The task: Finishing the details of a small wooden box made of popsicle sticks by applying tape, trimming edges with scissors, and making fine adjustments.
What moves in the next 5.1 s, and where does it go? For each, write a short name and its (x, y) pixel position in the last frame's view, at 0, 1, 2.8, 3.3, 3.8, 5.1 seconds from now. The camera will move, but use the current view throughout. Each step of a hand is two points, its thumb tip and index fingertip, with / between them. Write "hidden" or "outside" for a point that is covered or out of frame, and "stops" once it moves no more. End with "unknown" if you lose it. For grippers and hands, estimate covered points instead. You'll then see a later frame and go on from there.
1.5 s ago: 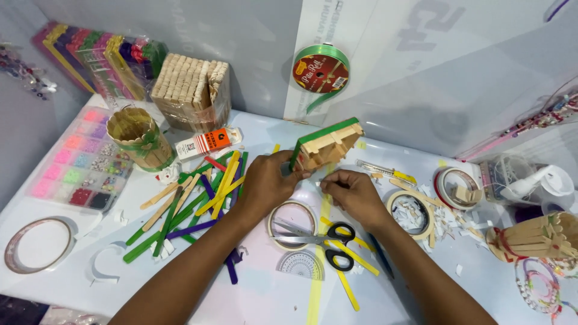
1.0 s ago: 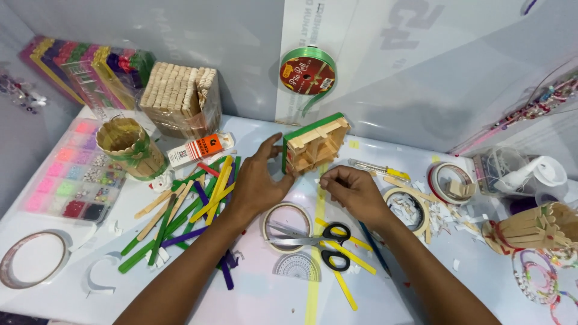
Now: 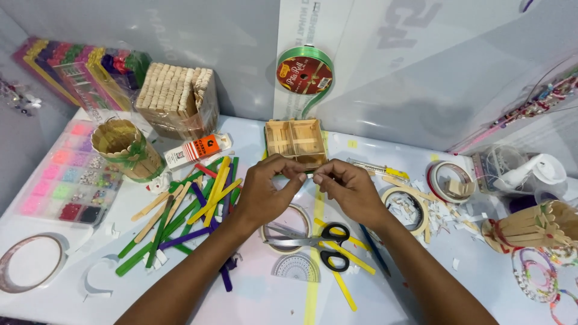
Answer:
popsicle-stick box with green trim: (295, 143) (295, 143) (295, 143) (295, 143) (295, 143) (280, 181)
small white piece of tape: (310, 175) (307, 172) (307, 163) (310, 162) hidden hidden
right hand: (319, 177)/(314, 178) (315, 173)/(312, 171) (314, 167)/(311, 168) (316, 164)/(313, 164) (324, 167)/(324, 168) (340, 156)/(338, 161)

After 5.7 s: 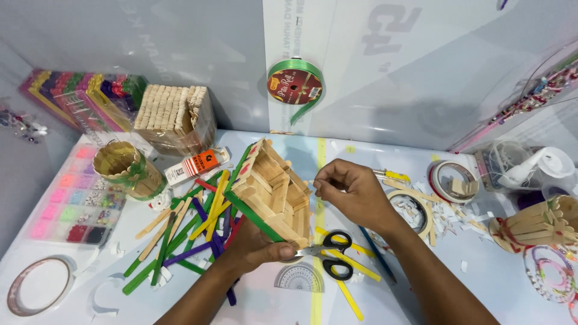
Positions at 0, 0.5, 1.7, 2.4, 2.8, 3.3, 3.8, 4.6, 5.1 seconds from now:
popsicle-stick box with green trim: (270, 194) (270, 194) (272, 196) (277, 198) (282, 205) (281, 205) (272, 202) (273, 202) (270, 195)
left hand: (293, 246)/(292, 194) (296, 251)/(297, 199) (296, 251)/(294, 196) (300, 261)/(304, 211) (300, 263)/(298, 208) (299, 263)/(299, 211) (290, 257)/(293, 198) (288, 257)/(295, 201) (278, 248)/(285, 194)
right hand: (315, 184)/(318, 186) (312, 185)/(312, 189) (310, 185)/(310, 188) (305, 186)/(310, 189) (305, 187)/(310, 191) (302, 188)/(309, 191) (311, 181)/(312, 179) (308, 190)/(311, 194) (305, 186)/(309, 191)

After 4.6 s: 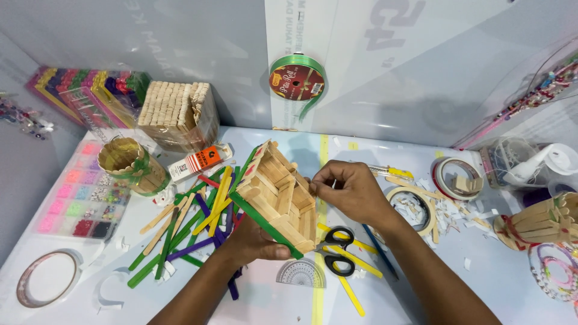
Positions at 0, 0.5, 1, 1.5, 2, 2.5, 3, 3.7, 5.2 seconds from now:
popsicle-stick box with green trim: (275, 197) (272, 191) (271, 191) (270, 191) (279, 196) (277, 194) (255, 168) (274, 170) (301, 192)
left hand: (289, 252)/(297, 196) (280, 243)/(287, 190) (279, 243)/(287, 185) (278, 244)/(289, 189) (290, 255)/(291, 189) (288, 249)/(290, 185) (223, 189)/(270, 160) (216, 162)/(282, 166) (305, 224)/(268, 161)
right hand: (310, 186)/(313, 190) (307, 182)/(311, 187) (317, 168)/(315, 186) (312, 183)/(312, 184) (314, 190)/(316, 189) (313, 190)/(314, 189) (325, 164)/(316, 171) (318, 206)/(307, 201) (318, 208)/(312, 209)

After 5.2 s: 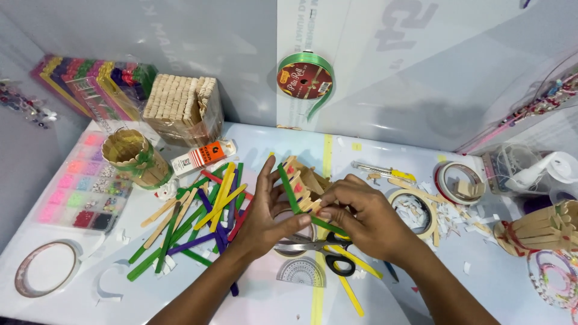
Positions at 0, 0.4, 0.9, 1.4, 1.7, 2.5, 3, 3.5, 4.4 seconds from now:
popsicle-stick box with green trim: (307, 191) (309, 192) (301, 186) (284, 169) (284, 169) (286, 172) (290, 173) (305, 179) (309, 177)
clear and yellow utility knife: (385, 172) (385, 172) (385, 172) (385, 172) (385, 172) (376, 174) (369, 182) (348, 214) (336, 220)
left hand: (310, 224)/(273, 159) (312, 224)/(276, 160) (302, 211)/(263, 154) (273, 184)/(238, 144) (275, 184)/(238, 145) (289, 194)/(241, 147) (293, 199)/(243, 148) (309, 215)/(263, 154) (304, 216)/(298, 211)
right hand: (323, 208)/(318, 209) (318, 212)/(318, 206) (332, 201)/(329, 186) (358, 236)/(352, 238) (353, 232)/(347, 222) (379, 177)/(375, 169) (365, 195)/(354, 169) (352, 225)/(345, 204) (338, 230)/(334, 225)

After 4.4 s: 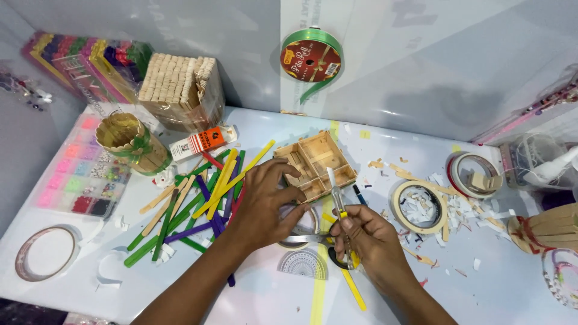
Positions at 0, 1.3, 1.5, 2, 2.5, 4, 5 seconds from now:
clear and yellow utility knife: (342, 215) (325, 231) (327, 230) (326, 233) (319, 234) (315, 234) (312, 235)
left hand: (308, 207)/(302, 201) (298, 198)/(294, 194) (298, 199)/(294, 194) (298, 200)/(293, 194) (293, 199)/(293, 194) (293, 199)/(293, 194) (295, 201)/(295, 175)
right hand: (343, 222)/(339, 217) (324, 235)/(322, 229) (327, 234)/(321, 223) (326, 233)/(318, 218) (319, 235)/(312, 220) stops

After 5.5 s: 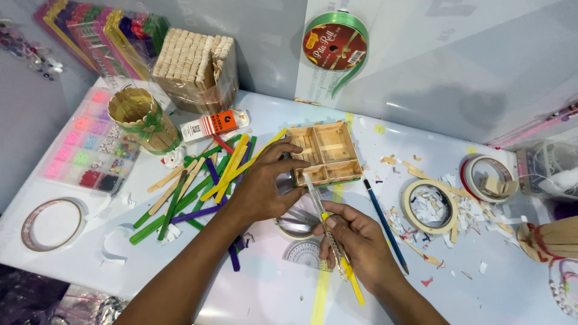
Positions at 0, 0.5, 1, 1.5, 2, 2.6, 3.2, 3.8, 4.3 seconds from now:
clear and yellow utility knife: (326, 224) (328, 225) (327, 223) (328, 225) (328, 225) (328, 227) (328, 229) (341, 215) (333, 216)
left hand: (306, 190)/(308, 164) (306, 190)/(309, 164) (305, 189)/(309, 165) (305, 191)/(306, 163) (305, 190)/(307, 166) (305, 190)/(307, 165) (302, 190)/(307, 165) (304, 185)/(306, 149) (307, 177)/(308, 178)
right hand: (328, 223)/(320, 207) (328, 225)/(320, 209) (327, 223)/(320, 207) (328, 227)/(322, 208) (328, 227)/(322, 209) (327, 232)/(322, 211) (326, 237)/(319, 216) (342, 222)/(337, 199) (335, 225)/(334, 198)

